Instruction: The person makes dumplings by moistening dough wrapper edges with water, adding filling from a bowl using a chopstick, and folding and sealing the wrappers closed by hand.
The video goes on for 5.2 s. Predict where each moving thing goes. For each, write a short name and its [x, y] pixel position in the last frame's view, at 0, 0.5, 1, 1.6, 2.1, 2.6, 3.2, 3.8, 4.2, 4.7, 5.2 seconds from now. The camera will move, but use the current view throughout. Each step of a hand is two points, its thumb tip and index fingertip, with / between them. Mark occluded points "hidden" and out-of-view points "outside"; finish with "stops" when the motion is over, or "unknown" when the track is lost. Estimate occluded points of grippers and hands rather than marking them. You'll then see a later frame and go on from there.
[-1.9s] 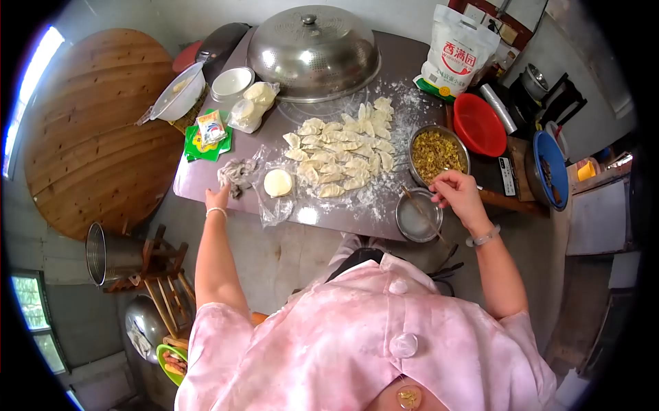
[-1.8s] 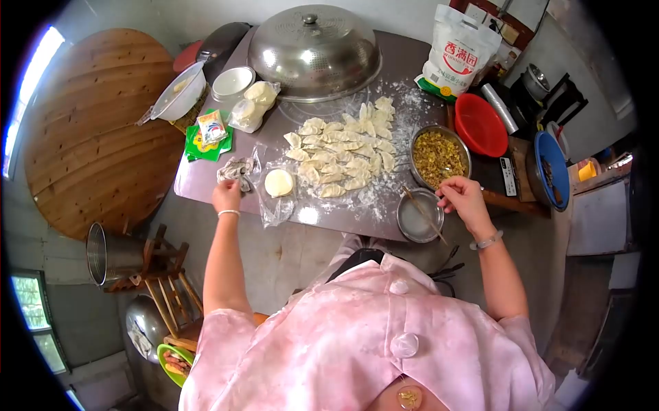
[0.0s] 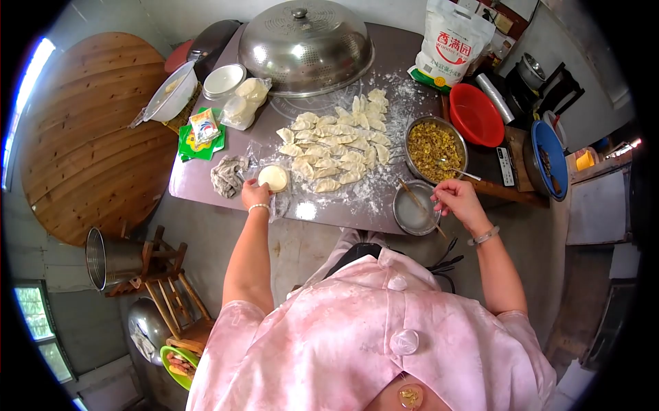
round dough wrapper: hidden hidden hidden [266, 177] [345, 188] [352, 196] [359, 200] [374, 191] [379, 189] [371, 195] [348, 197]
round dough wrapper: hidden hidden hidden [266, 178] [340, 186] [348, 195] [353, 194] [336, 197] [278, 173] [274, 180] [274, 180]
left hand: [265, 184]/[257, 181] [270, 189]/[263, 181] [271, 181]/[270, 176] [269, 180]/[266, 176] [345, 196]/[340, 190] [354, 198]/[351, 197] [355, 199]/[354, 200] [318, 201]/[315, 200] [264, 173]/[269, 170] [289, 179]/[292, 175] [329, 178]/[356, 174]

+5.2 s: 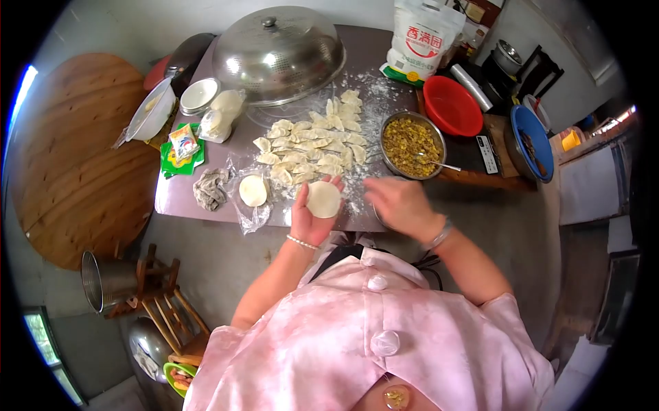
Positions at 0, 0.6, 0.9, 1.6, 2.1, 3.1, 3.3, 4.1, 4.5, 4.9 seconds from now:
round dough wrapper: [323, 199] [330, 204] [347, 202] [356, 193] [355, 191] [400, 197] [398, 199] [381, 194] [388, 189] [395, 185]
wooden chopstick: [405, 206] [405, 206] [405, 206] [405, 203] [415, 200] [437, 205] [433, 205] [423, 204] [438, 206] [427, 213]
left hand: [303, 183]/[329, 176] [317, 189]/[331, 182] [330, 186]/[348, 179] [344, 181]/[359, 170] [341, 178]/[360, 173] [389, 185]/[406, 181] [394, 193]/[403, 181] [359, 174]/[387, 170] unknown
right hand: [371, 198]/[370, 184] [433, 207]/[435, 206] [440, 199]/[442, 199] [412, 211]/[407, 203] [424, 205]/[417, 201] [453, 220]/[446, 211] [450, 220]/[443, 210] [435, 214]/[428, 211] [453, 219]/[445, 209] [445, 226]/[438, 216]

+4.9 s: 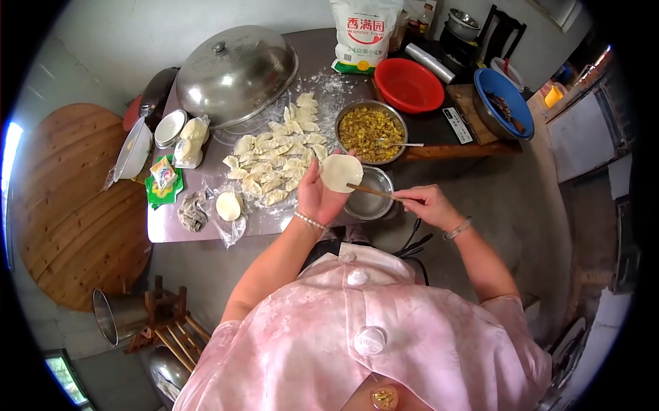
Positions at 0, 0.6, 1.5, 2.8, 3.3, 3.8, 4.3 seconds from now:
round dough wrapper: [341, 173] [344, 175] [336, 185] [339, 171] [318, 180] [321, 183] [325, 185]
wooden chopstick: [383, 194] [369, 197] [390, 196] [362, 191] [374, 182] [367, 184] [376, 186]
left hand: [313, 158]/[342, 149] [310, 157]/[347, 148] [299, 166]/[338, 160] [294, 150]/[344, 144] [280, 163]/[324, 156] [280, 166]/[323, 158] [288, 168]/[328, 161]
right hand: [406, 203]/[395, 195] [397, 206]/[387, 196] [400, 200]/[396, 198] [395, 196]/[385, 188] [387, 184]/[384, 181] [371, 188]/[374, 186] [414, 140]/[424, 133]

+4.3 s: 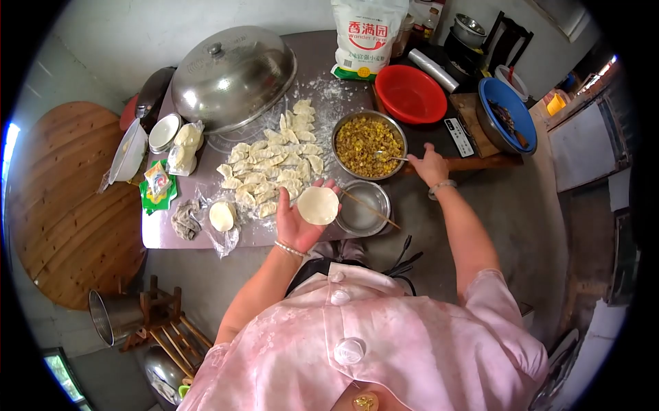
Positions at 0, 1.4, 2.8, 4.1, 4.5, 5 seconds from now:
round dough wrapper: [317, 206] [322, 204] [355, 156] stops
metal spoon: [397, 158] [397, 166] [382, 159] [386, 154] [388, 150] [398, 168]
left hand: [280, 187]/[322, 180] [287, 184]/[328, 180] [329, 139]/[357, 132] stops
right hand: [413, 156]/[424, 149] [403, 162]/[401, 166] [400, 171]/[396, 164] [412, 171]/[407, 161] [414, 164]/[409, 156] [409, 167]/[408, 164]

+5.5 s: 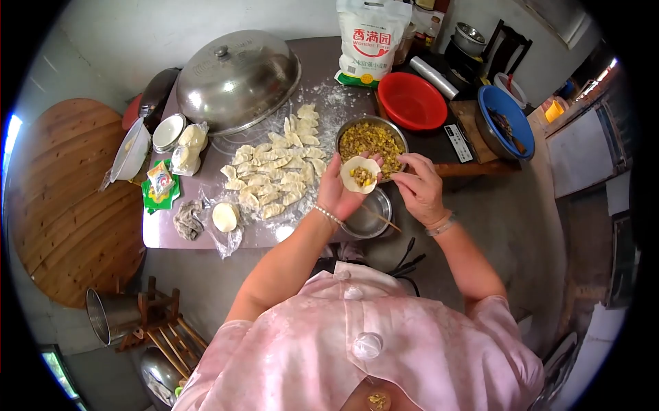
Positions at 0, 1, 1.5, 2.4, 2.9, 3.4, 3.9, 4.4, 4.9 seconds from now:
round dough wrapper: [360, 175] [364, 187] [366, 191] [368, 192] [369, 190] [370, 192] [376, 187] [374, 189] [372, 193]
left hand: [336, 152]/[368, 151] [341, 162]/[376, 164] [349, 170]/[377, 168] [357, 178]/[384, 171] [370, 195]/[385, 172] [380, 194]/[380, 183] [371, 186]/[372, 181] [376, 190]/[376, 184] [380, 193]/[378, 188]
right hand: [402, 180]/[398, 175] [385, 204]/[378, 199] [385, 202]/[385, 198] [384, 186]/[385, 185] [384, 187]/[386, 177] [387, 186]/[389, 172] [389, 193]/[394, 176] [387, 192]/[391, 188] [384, 193]/[385, 191]

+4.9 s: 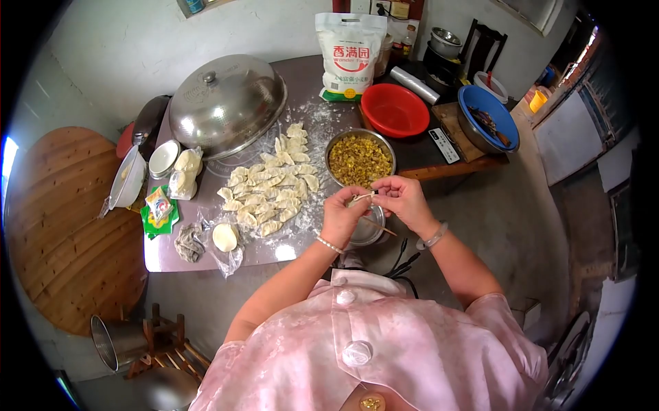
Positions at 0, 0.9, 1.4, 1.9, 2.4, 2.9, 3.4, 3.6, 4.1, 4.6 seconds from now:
left hand: [369, 198]/[368, 193] [371, 204]/[368, 190] [369, 198]/[369, 196] [373, 205]/[370, 201] [372, 201]/[365, 181] [355, 196]/[358, 193] [358, 202]/[356, 198] [357, 202]/[355, 197] [359, 203]/[359, 201] [361, 209]/[361, 203]

